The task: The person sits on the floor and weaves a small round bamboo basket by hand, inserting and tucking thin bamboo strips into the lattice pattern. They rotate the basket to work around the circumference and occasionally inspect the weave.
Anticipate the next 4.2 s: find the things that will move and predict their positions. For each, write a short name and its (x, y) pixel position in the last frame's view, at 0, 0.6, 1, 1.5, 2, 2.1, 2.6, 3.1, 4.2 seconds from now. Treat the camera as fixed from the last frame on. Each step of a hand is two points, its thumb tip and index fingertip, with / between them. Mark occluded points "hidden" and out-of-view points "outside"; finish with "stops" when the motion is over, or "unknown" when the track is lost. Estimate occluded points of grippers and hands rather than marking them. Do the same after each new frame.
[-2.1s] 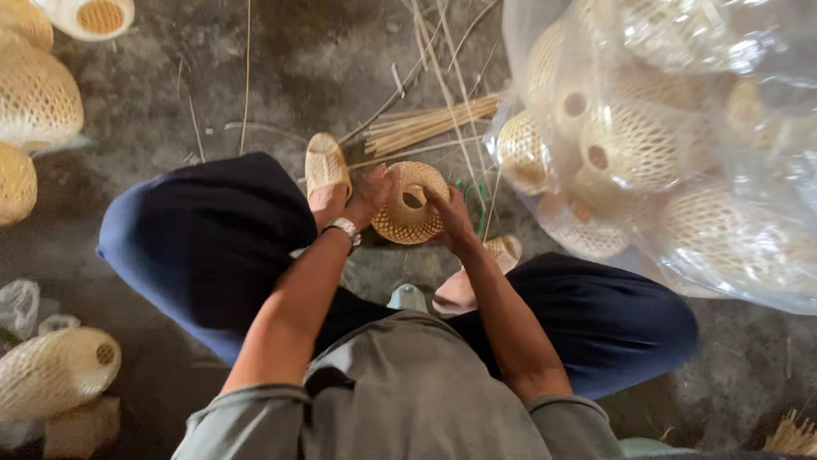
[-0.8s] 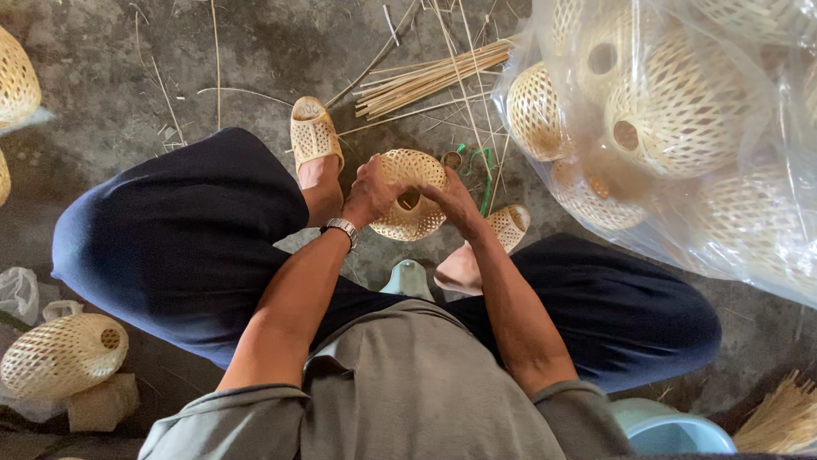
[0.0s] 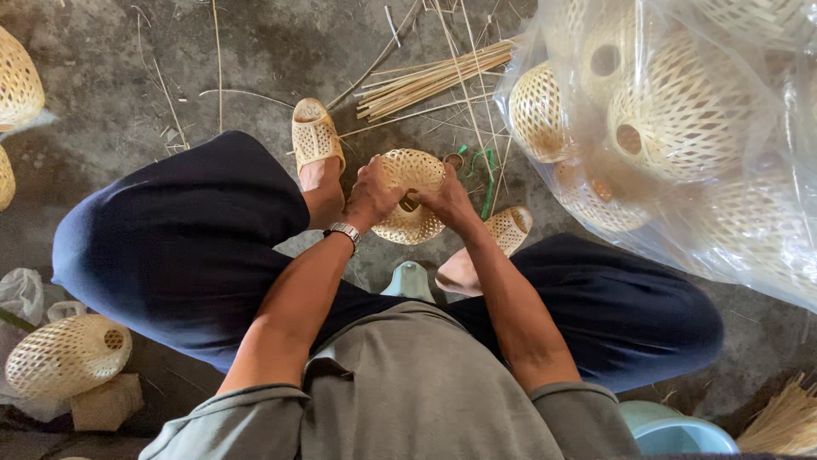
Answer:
left hand: (402, 189)/(377, 154) (405, 188)/(376, 151) (408, 187)/(377, 156) (409, 187)/(377, 156) (403, 197)/(365, 153) (402, 197)/(360, 155) (403, 199)/(359, 159) (403, 195)/(358, 159) (400, 186)/(364, 150)
right hand: (412, 193)/(435, 167) (414, 189)/(443, 168) (410, 188)/(443, 170) (410, 195)/(440, 161) (411, 193)/(447, 154) (409, 192)/(446, 153) (406, 204)/(452, 165) (421, 211)/(420, 190) (412, 184)/(436, 167)

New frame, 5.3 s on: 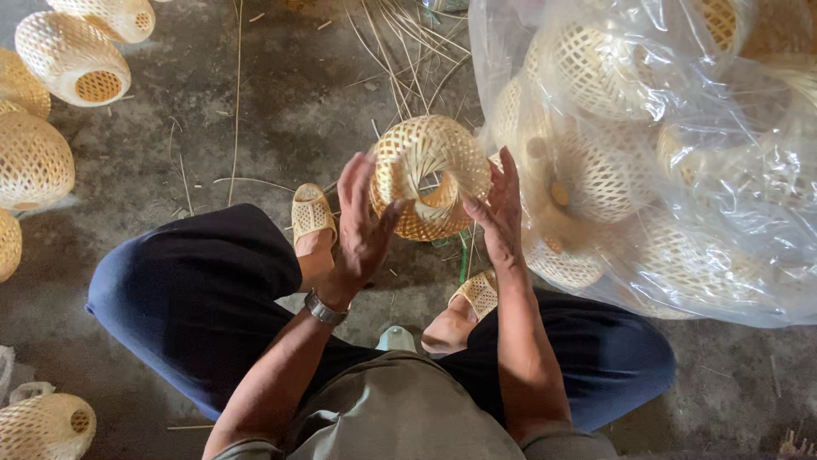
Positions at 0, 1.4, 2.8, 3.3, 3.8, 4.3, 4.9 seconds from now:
round woven bamboo basket: (429, 176) (407, 150) (381, 150) (380, 152) (361, 151) (376, 164) (377, 162)
left hand: (402, 205)/(375, 158) (418, 229)/(392, 203) (400, 235)/(381, 223) (397, 235)/(382, 205) (389, 236)/(374, 219) (392, 240)/(375, 213) (394, 240)/(374, 214)
right hand: (466, 204)/(507, 149) (461, 216)/(485, 179) (394, 225)/(409, 213) (384, 227)/(409, 203) stops

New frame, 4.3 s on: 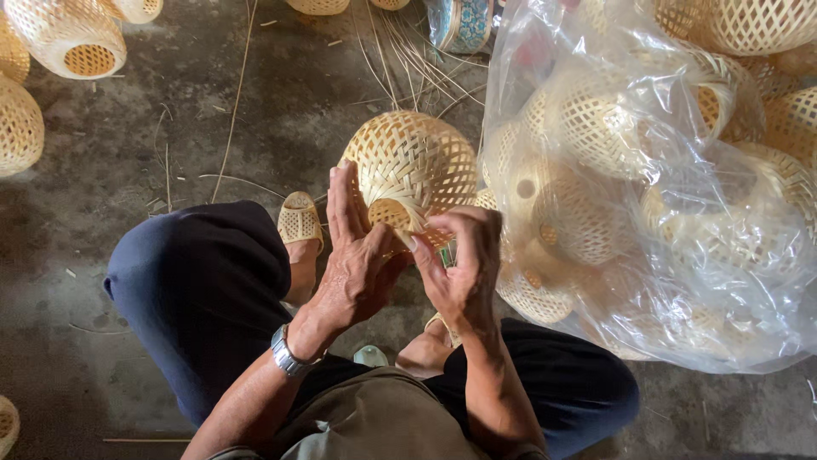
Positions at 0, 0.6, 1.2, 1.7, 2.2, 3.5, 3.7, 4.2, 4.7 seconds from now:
round woven bamboo basket: (408, 179) (409, 177) (412, 181) (411, 189) (428, 211) (404, 187) (409, 183) (411, 176) (406, 176)
left hand: (409, 253)/(398, 225) (410, 253)/(396, 225) (414, 256)/(404, 227) (410, 264)/(399, 244) (416, 290)/(415, 255) (409, 251)/(400, 245) (409, 240)/(400, 231) stops
right hand: (408, 235)/(435, 218) (412, 234)/(437, 216) (412, 236)/(442, 209) (412, 232)/(439, 221) (492, 217)/(487, 178) (409, 253)/(427, 226) (416, 247)/(435, 218) (421, 246)/(443, 216) (419, 252)/(438, 224)

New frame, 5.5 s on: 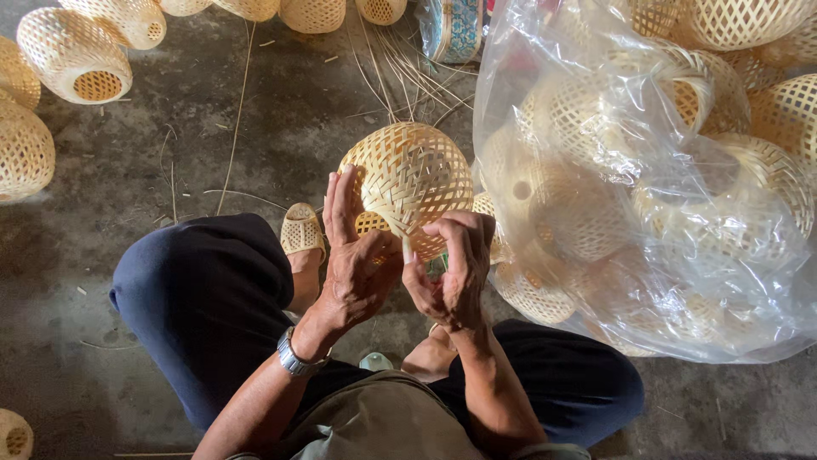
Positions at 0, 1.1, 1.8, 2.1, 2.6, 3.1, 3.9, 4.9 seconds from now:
round woven bamboo basket: (405, 189) (403, 188) (410, 198) (410, 188) (407, 192) (396, 190) (387, 186) (407, 196)
left hand: (405, 246)/(392, 243) (409, 263)/(403, 248) (408, 245)/(390, 249) (403, 242)/(389, 249) (403, 242)/(393, 243) (403, 247)/(394, 248) stops
right hand: (413, 253)/(431, 225) (419, 245)/(444, 216) (459, 223)/(490, 186) (421, 251)/(433, 226) (416, 256)/(428, 225) (417, 256)/(431, 222) (412, 253)/(423, 225) (419, 255)/(433, 222)

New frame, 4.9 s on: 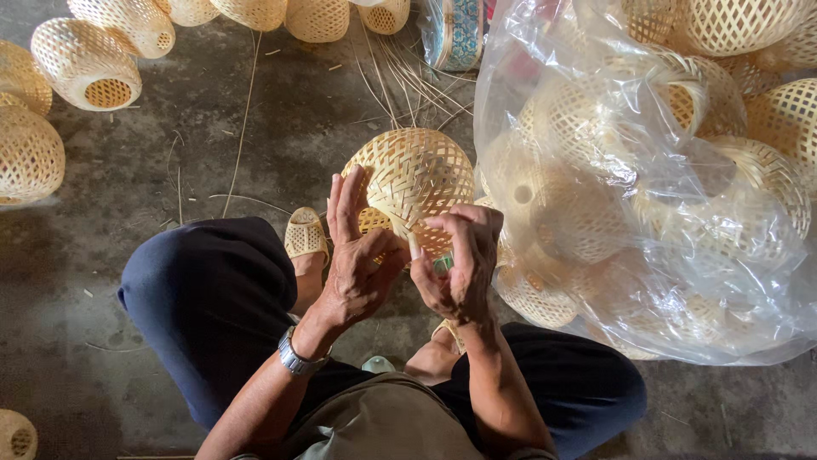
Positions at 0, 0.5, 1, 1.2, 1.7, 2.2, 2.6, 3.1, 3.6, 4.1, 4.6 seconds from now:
right hand: (420, 251)/(434, 218) (413, 251)/(428, 225) (414, 249)/(431, 219) (413, 250)/(429, 223) (406, 248)/(419, 211) (416, 237)/(437, 207) (415, 241)/(447, 203) (409, 250)/(423, 223) (411, 248)/(430, 215) (409, 247)/(430, 222) (404, 250)/(418, 217)

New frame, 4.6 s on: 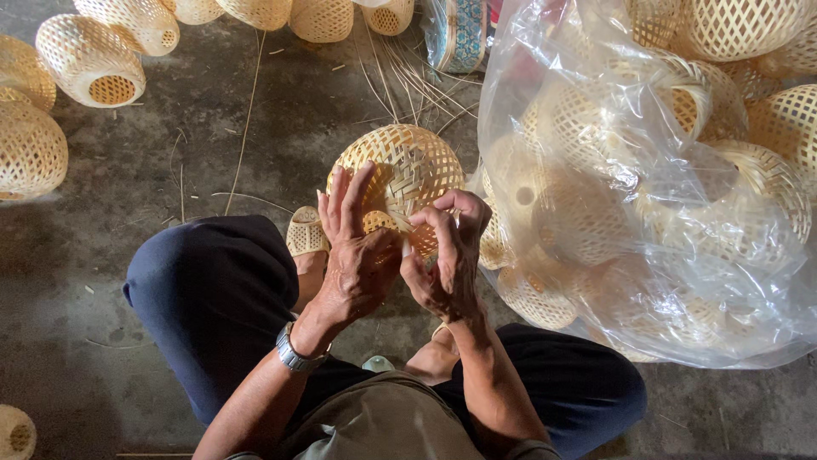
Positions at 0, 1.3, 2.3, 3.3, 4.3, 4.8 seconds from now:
round woven bamboo basket: (396, 190) (407, 184) (405, 186) (417, 178) (430, 184) (470, 137)
left hand: (406, 252)/(398, 244) (403, 241)/(387, 230) (407, 230)/(399, 230) (422, 234)/(417, 225) (414, 221)/(402, 216) (374, 132)/(405, 121)
right hand: (405, 249)/(419, 216) (409, 246)/(421, 214) (417, 238)/(436, 209) (420, 232)/(436, 207) (426, 222)/(459, 191) (496, 189)/(567, 121)

